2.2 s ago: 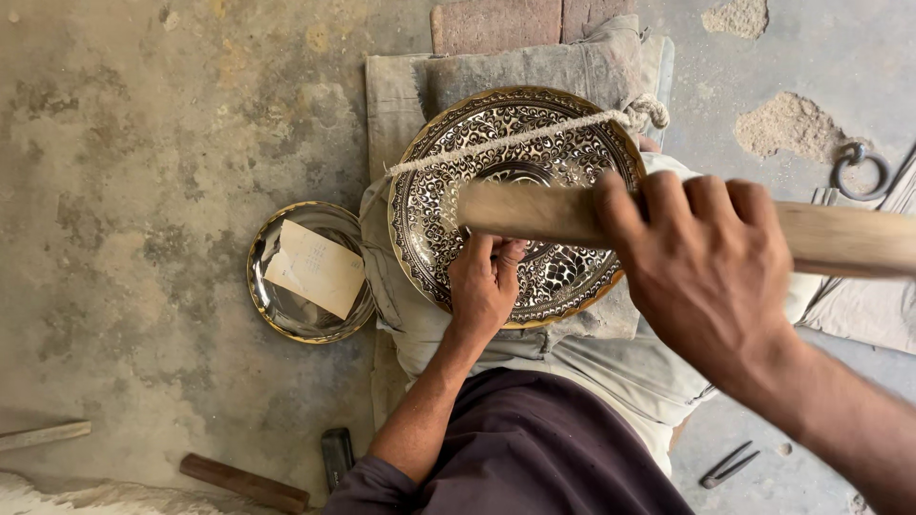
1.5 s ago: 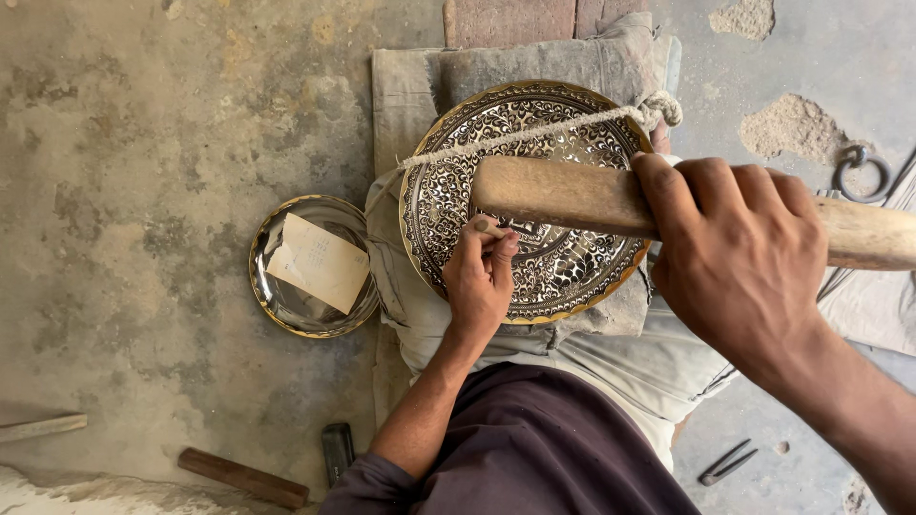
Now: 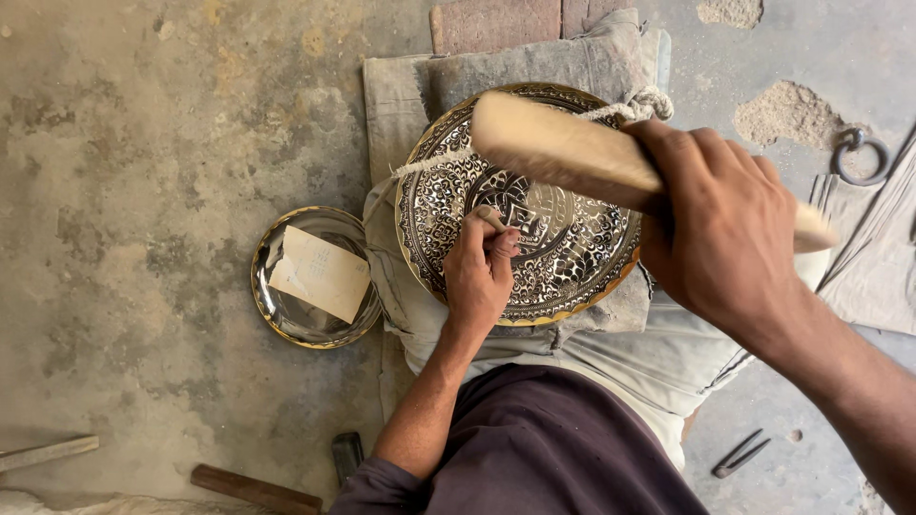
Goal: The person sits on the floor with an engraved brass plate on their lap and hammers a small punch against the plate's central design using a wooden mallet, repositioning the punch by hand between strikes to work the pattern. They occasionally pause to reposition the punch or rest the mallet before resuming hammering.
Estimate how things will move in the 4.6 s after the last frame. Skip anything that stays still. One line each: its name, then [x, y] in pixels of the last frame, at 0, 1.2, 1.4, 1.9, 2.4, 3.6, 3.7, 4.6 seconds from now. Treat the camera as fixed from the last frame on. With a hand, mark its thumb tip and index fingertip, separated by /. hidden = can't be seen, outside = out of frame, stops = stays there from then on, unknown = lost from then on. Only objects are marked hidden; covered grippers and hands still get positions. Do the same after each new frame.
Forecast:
wooden mallet stick: [651, 177] [669, 167] [672, 165] [673, 209] [672, 206] [661, 193] [653, 192] [715, 209]
small metal punch: [495, 222] [491, 226] [491, 228] [513, 211] [502, 223] [507, 221] [505, 220] [466, 227]
left hand: [513, 229]/[500, 229] [512, 235]/[500, 224] [512, 234]/[497, 220] [527, 227]/[521, 206] [522, 229]/[512, 216] [525, 229]/[512, 222] [524, 230]/[511, 224] [491, 231]/[480, 234]

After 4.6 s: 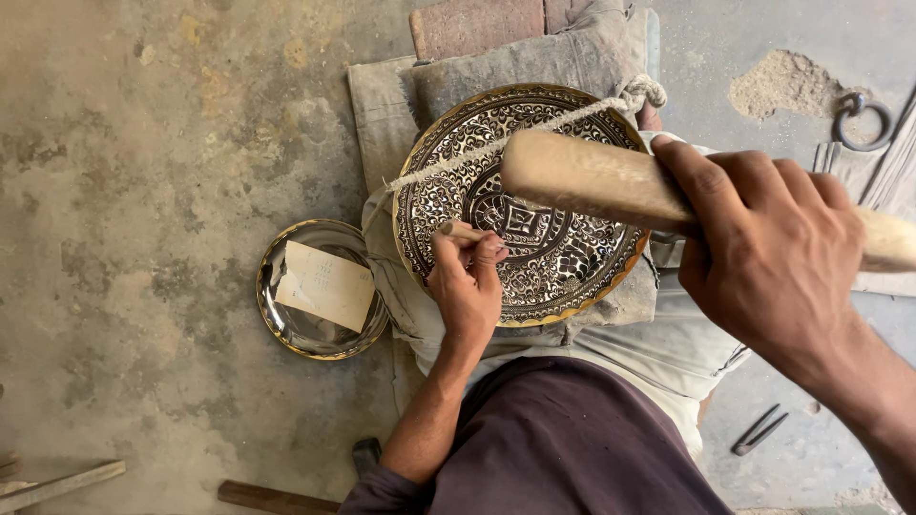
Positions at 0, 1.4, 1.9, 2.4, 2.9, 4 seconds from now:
wooden mallet stick: [716, 202] [706, 189] [704, 262] [711, 288] [694, 243] [628, 176]
small metal punch: [465, 233] [500, 221] [560, 219] [586, 241] [563, 218] [483, 216]
left hand: [491, 235]/[480, 239] [515, 228]/[506, 221] [531, 232]/[564, 212] [548, 243]/[588, 233] [535, 232]/[560, 216] [497, 223]/[487, 216]
right hand: [697, 213]/[681, 142] [636, 188]/[610, 141] [700, 277]/[710, 212] [671, 323]/[711, 279] [684, 273]/[702, 217] [637, 198]/[607, 118]

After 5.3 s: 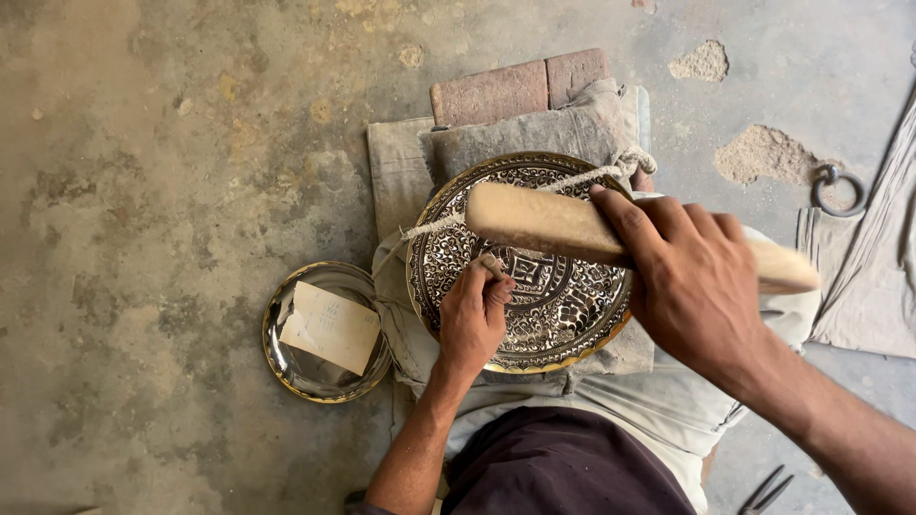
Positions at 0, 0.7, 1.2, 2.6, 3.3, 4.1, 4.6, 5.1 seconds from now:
wooden mallet stick: [638, 240] [707, 269] [636, 238] [665, 259] [648, 252] [651, 229] [683, 236] [684, 292]
small metal punch: [494, 267] [514, 268] [497, 268] [510, 267] [471, 275] [480, 282] [490, 274] [529, 266]
left hand: [510, 278]/[500, 272] [522, 279]/[516, 258] [509, 279]/[503, 271] [521, 280]/[513, 270] [492, 279]/[483, 280] [498, 281]/[490, 280] [506, 276]/[495, 273] [527, 281]/[534, 264]
right hand: [641, 256]/[605, 186] [659, 265]/[631, 220] [639, 259]/[621, 192] [648, 264]/[628, 206] [644, 255]/[608, 196] [564, 254]/[523, 206] [605, 245]/[564, 199] [659, 294]/[662, 230]

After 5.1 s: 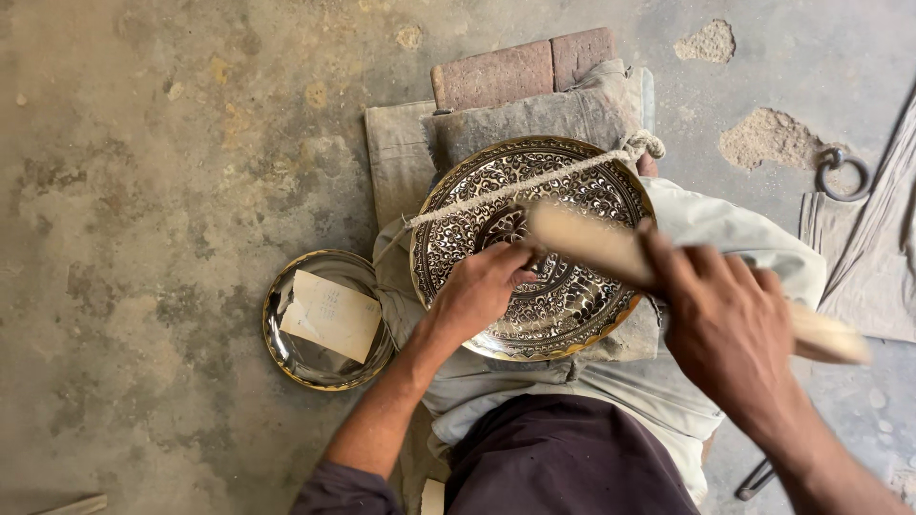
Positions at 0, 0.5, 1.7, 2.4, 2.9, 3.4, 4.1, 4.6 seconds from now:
wooden mallet stick: [691, 279] [653, 342] [685, 289] [667, 276] [684, 268] [669, 272] [675, 287] [658, 242]
small metal punch: [532, 253] [576, 284] [524, 246] [537, 251] [536, 250] [536, 251] [518, 244] [504, 249]
left hand: [530, 268]/[538, 251] [537, 279]/[576, 279] [526, 268]/[527, 239] [528, 272]/[535, 243] [530, 272]/[536, 238] [529, 271]/[535, 243] [519, 264]/[522, 243] [513, 266]/[507, 241]
right hand: [665, 281]/[670, 216] [648, 377]/[679, 322] [679, 313]/[689, 242] [674, 289]/[690, 233] [673, 283]/[683, 224] [671, 291]/[681, 232] [671, 299]/[661, 243] [655, 269]/[657, 198]

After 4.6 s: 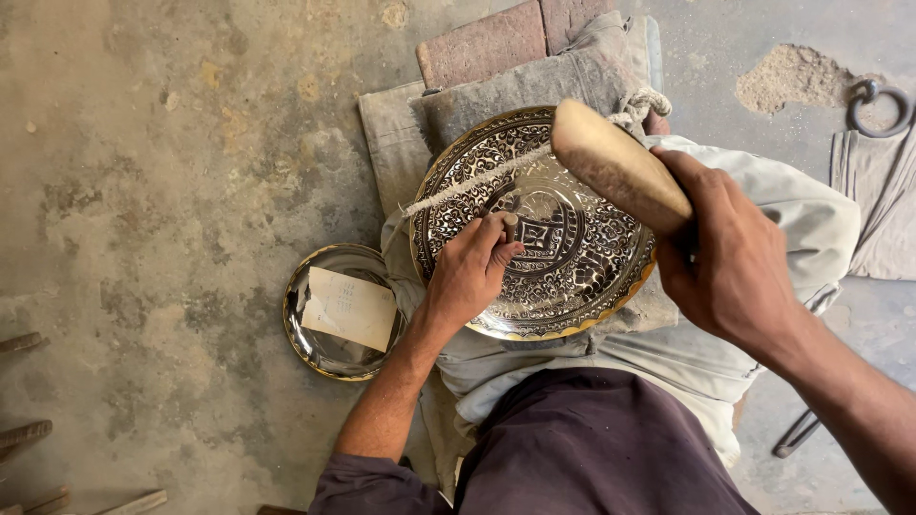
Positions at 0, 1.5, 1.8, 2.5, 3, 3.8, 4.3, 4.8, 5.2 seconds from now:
wooden mallet stick: [670, 203] [672, 218] [667, 200] [710, 234] [658, 206] [667, 213] [694, 226] [684, 214] [597, 190]
small metal punch: [510, 226] [527, 227] [511, 227] [516, 234] [515, 225] [516, 226] [514, 230] [468, 239] [476, 236]
left hand: [521, 242]/[512, 217] [528, 248]/[524, 223] [522, 245]/[515, 219] [527, 245]/[519, 225] [525, 244]/[517, 220] [525, 246]/[515, 229] [525, 245]/[516, 227] [492, 244]/[480, 246] [501, 243]/[487, 242]
right hand: [669, 231]/[666, 156] [678, 233]/[664, 168] [670, 228]/[664, 146] [681, 236]/[645, 182] [672, 226]/[640, 166] [675, 221]/[641, 163] [675, 231]/[648, 172] [665, 226]/[646, 153] [613, 218]/[592, 132]

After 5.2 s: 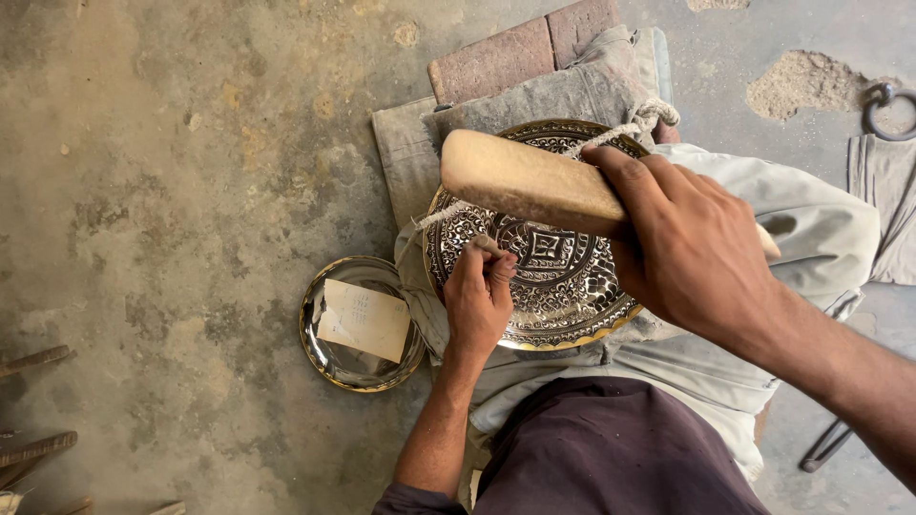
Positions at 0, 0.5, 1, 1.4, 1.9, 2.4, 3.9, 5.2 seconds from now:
wooden mallet stick: [608, 202] [719, 235] [704, 269] [799, 279] [802, 273] [783, 267] [623, 218] [668, 204]
small metal punch: [490, 248] [514, 244] [558, 240] [490, 238] [473, 247] [538, 237] [501, 254] [499, 237]
left hand: [514, 254]/[500, 253] [529, 249]/[519, 235] [537, 252]/[551, 232] [511, 254]/[503, 235] [502, 264]/[485, 243] [540, 263]/[542, 227] [521, 258]/[505, 257] [518, 254]/[502, 239]
right hand: [624, 229]/[602, 146] [671, 226]/[637, 181] [699, 297]/[719, 232] [759, 316]/[795, 279] [761, 309]/[796, 275] [746, 307]/[781, 266] [628, 238]/[597, 170] [647, 207]/[628, 166]

